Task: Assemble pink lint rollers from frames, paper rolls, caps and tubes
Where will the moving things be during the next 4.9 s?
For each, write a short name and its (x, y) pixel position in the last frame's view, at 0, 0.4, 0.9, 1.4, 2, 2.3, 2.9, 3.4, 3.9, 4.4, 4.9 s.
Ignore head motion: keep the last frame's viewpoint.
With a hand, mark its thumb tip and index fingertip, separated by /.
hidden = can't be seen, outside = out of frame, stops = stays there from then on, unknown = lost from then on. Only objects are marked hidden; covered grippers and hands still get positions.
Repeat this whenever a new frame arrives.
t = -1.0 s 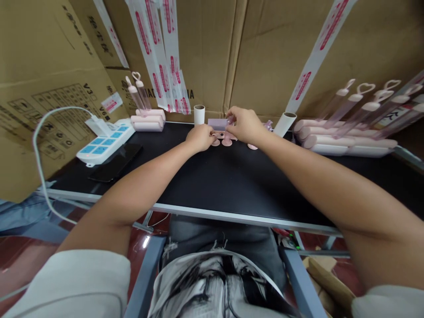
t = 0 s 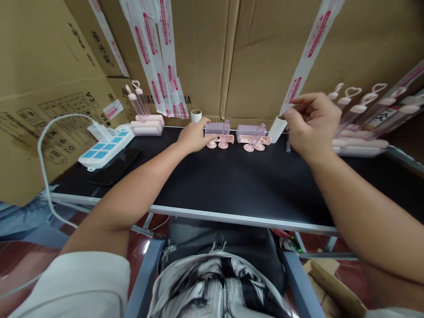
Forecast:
translucent purple handle tube: (225, 130) (225, 130) (225, 130) (225, 130) (220, 129) (218, 128) (243, 133) (244, 130) (238, 156) stops
pink heart-loop cap: (130, 93) (128, 93) hidden hidden hidden hidden (216, 135) (216, 126) (221, 152) (224, 158) (226, 157)
left hand: (214, 136)/(209, 124) (146, 89)/(143, 108) (157, 100)/(141, 110) (183, 109)/(185, 105) (213, 137)/(213, 138) (215, 139)/(214, 140) (219, 130)/(212, 132) (221, 125)/(211, 127) (229, 158)/(230, 151) (227, 160)/(222, 164) (229, 161)/(220, 163)
right hand: (288, 113)/(290, 105) (282, 117)/(280, 115) (265, 130)/(263, 128) (285, 114)/(283, 114) (221, 140)/(218, 122) (216, 138)/(215, 123) (253, 132)/(260, 125) (250, 137)/(258, 130) (235, 163)/(228, 155) stops

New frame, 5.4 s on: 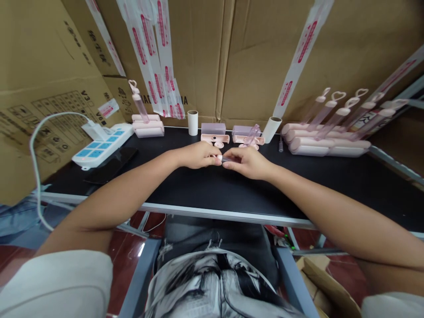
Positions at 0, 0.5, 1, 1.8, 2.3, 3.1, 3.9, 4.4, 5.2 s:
translucent purple handle tube: (229, 160) (215, 167) (215, 161) (224, 168) stops
pink heart-loop cap: (218, 159) (204, 165) (201, 159) (202, 165) stops
white paper roll: (193, 123) (193, 123) (194, 123) (198, 133) (211, 146) (225, 152) (221, 153) (220, 153) (235, 136)
round pink end cap: (219, 145) (219, 145) (219, 145) hidden hidden (225, 138) (224, 139) (227, 139) (251, 125)
left hand: (221, 165)/(215, 167) (205, 172)/(194, 170) (191, 129)/(193, 109) (202, 129)/(197, 111) (215, 147)/(215, 128) (209, 142)/(213, 139) (207, 155)/(207, 154) (208, 150)/(209, 153) (211, 153)/(213, 146)
right hand: (222, 166)/(221, 164) (218, 171)/(218, 167) (214, 160)/(211, 146) (216, 156)/(218, 164) (227, 155)/(223, 154) (226, 140)/(224, 140) (223, 145)/(220, 139) (223, 151)/(220, 142) (236, 142)/(247, 110)

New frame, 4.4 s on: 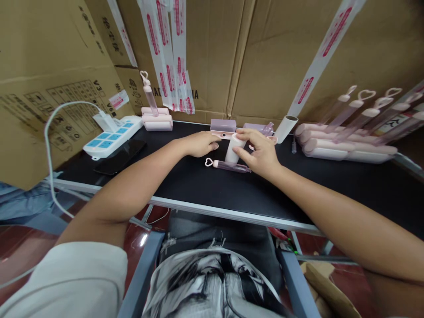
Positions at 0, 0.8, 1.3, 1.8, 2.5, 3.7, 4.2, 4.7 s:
white paper roll: (234, 150) (251, 134) (256, 128) (256, 128) (236, 131) (191, 141) (194, 131) (202, 119)
round pink end cap: hidden hidden (229, 136) (231, 134) (224, 122) (188, 148) hidden hidden
round pink end cap: (239, 136) (267, 122) (275, 119) (275, 123) (245, 141) hidden (197, 127) (205, 112)
left hand: (217, 147)/(218, 150) (220, 150)/(222, 144) (236, 144)/(229, 131) (238, 132)/(229, 121) (231, 106)/(236, 118) (203, 128)/(193, 126) (196, 134)/(197, 124) (205, 126)/(204, 109)
right hand: (234, 148)/(231, 140) (249, 140)/(263, 107) (253, 131)/(265, 108) (256, 125)/(266, 119) (244, 123)/(240, 141) (231, 151)/(228, 148) (230, 146)/(225, 143) (234, 145)/(228, 135)

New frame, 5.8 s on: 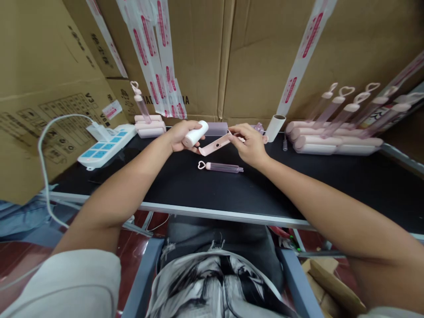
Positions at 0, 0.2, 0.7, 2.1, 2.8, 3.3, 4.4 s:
translucent purple handle tube: (226, 168) (226, 168) (226, 168) (226, 168) (226, 168) (226, 168) (235, 151)
pink heart-loop cap: (203, 165) (203, 165) (203, 165) (203, 165) (203, 165) (203, 165) (233, 173)
white paper roll: (195, 133) (202, 136) (214, 131) (220, 143) (221, 146) (219, 149) (205, 127)
round pink end cap: (203, 125) (210, 127) (215, 114) hidden hidden hidden hidden
pink roller frame: (215, 145) (218, 147) (224, 152) (227, 153) (226, 155) (225, 155) (213, 132)
left hand: (204, 128)/(204, 127) (211, 131)/(211, 128) (220, 124)/(214, 114) (219, 162)/(232, 135) (213, 158)/(232, 138) (212, 157)/(230, 138) (214, 131)/(215, 118)
right hand: (228, 137)/(225, 133) (230, 134)/(227, 129) (230, 132)/(231, 128) (232, 131)/(228, 146) (226, 140)/(232, 148) (228, 135)/(232, 140) (234, 139)/(238, 136)

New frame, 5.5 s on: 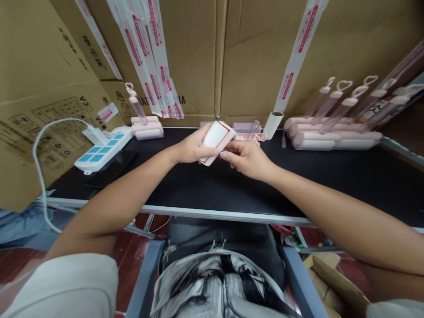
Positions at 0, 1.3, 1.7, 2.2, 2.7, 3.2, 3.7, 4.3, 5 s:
translucent purple handle tube: (233, 156) (244, 150) (243, 152) (238, 155) (241, 155) (255, 123) (391, 97) (397, 127) (401, 124)
pink heart-loop cap: hidden (266, 171) (262, 173) (259, 176) (263, 170) (301, 102) (393, 102) outside outside
white paper roll: (214, 137) (220, 133) (223, 130) (215, 138) (215, 135) (216, 137) (331, 130) (362, 151) (372, 151)
pink roller frame: (221, 148) (229, 140) (230, 138) (224, 144) (223, 142) (228, 135) (346, 124) (366, 144) (375, 144)
translucent purple roller cover: (206, 125) (210, 125) (209, 114) (209, 131) (217, 136) (217, 139) (331, 131) (362, 152) (373, 152)
left hand: (222, 154)/(222, 130) (214, 136)/(212, 124) (207, 127)/(204, 113) (211, 148)/(210, 129) (216, 150)/(212, 137) (211, 127)/(222, 138) (217, 142)/(218, 142) (218, 147)/(217, 145) (218, 156)/(217, 150)
right hand: (216, 155)/(220, 158) (225, 149)/(228, 152) (227, 147)/(227, 149) (225, 154)/(228, 156) (228, 137)/(229, 141) (252, 124)/(255, 108) (407, 77)/(401, 78) (389, 129)/(395, 123) (290, 116)/(286, 114)

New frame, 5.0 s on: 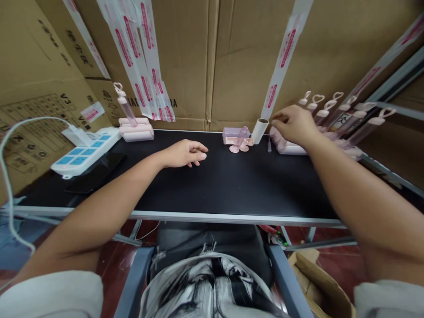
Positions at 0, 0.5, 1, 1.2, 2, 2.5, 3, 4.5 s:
translucent purple handle tube: (242, 136) (242, 136) (242, 136) (242, 137) (220, 158) (215, 154) (214, 153) (212, 133)
pink heart-loop cap: (250, 141) (250, 141) (248, 142) (248, 142) (246, 142) (242, 136) (229, 150) (236, 134)
left hand: (209, 159)/(208, 154) (207, 159)/(208, 154) (209, 159)/(208, 155) (208, 159)/(208, 156) (218, 160)/(219, 154) (213, 160)/(214, 152) (214, 159)/(218, 149) (206, 131)/(197, 116)
right hand: (274, 123)/(271, 122) (258, 127)/(257, 126) (250, 139)/(245, 135) (240, 138)/(240, 136) (242, 136)/(244, 139) (237, 137)/(245, 141) (225, 153)/(233, 148) (235, 127)/(235, 133)

